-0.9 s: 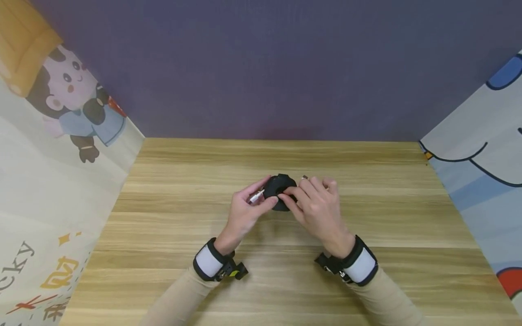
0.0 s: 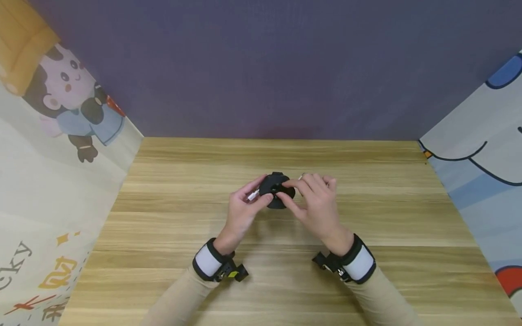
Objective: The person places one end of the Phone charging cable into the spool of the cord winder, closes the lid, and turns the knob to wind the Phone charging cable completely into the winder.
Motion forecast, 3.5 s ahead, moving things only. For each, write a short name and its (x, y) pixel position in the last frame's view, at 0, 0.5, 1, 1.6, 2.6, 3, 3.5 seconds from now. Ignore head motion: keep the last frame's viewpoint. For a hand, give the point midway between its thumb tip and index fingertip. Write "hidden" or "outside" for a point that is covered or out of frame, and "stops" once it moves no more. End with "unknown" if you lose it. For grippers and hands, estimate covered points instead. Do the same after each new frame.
black cord winder: (277, 190) (275, 194) (276, 212) (282, 216) (285, 208) (286, 197) (285, 197)
white phone charging cable: (254, 195) (250, 194) (256, 201) (264, 201) (268, 194) (269, 184) (268, 182)
left hand: (270, 186) (268, 188) (277, 202) (283, 205) (282, 197) (281, 186) (279, 184)
right hand: (286, 189) (288, 188) (283, 211) (286, 211) (289, 205) (291, 195) (291, 194)

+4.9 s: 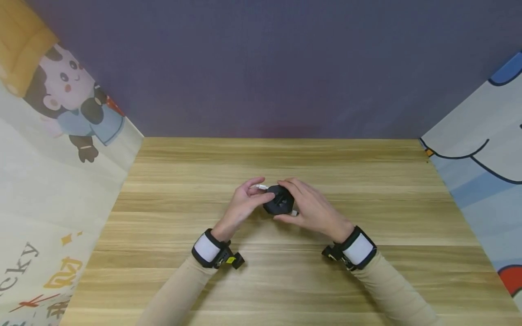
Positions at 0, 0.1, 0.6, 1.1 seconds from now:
white phone charging cable: hidden (262, 187) (271, 187) (275, 189)

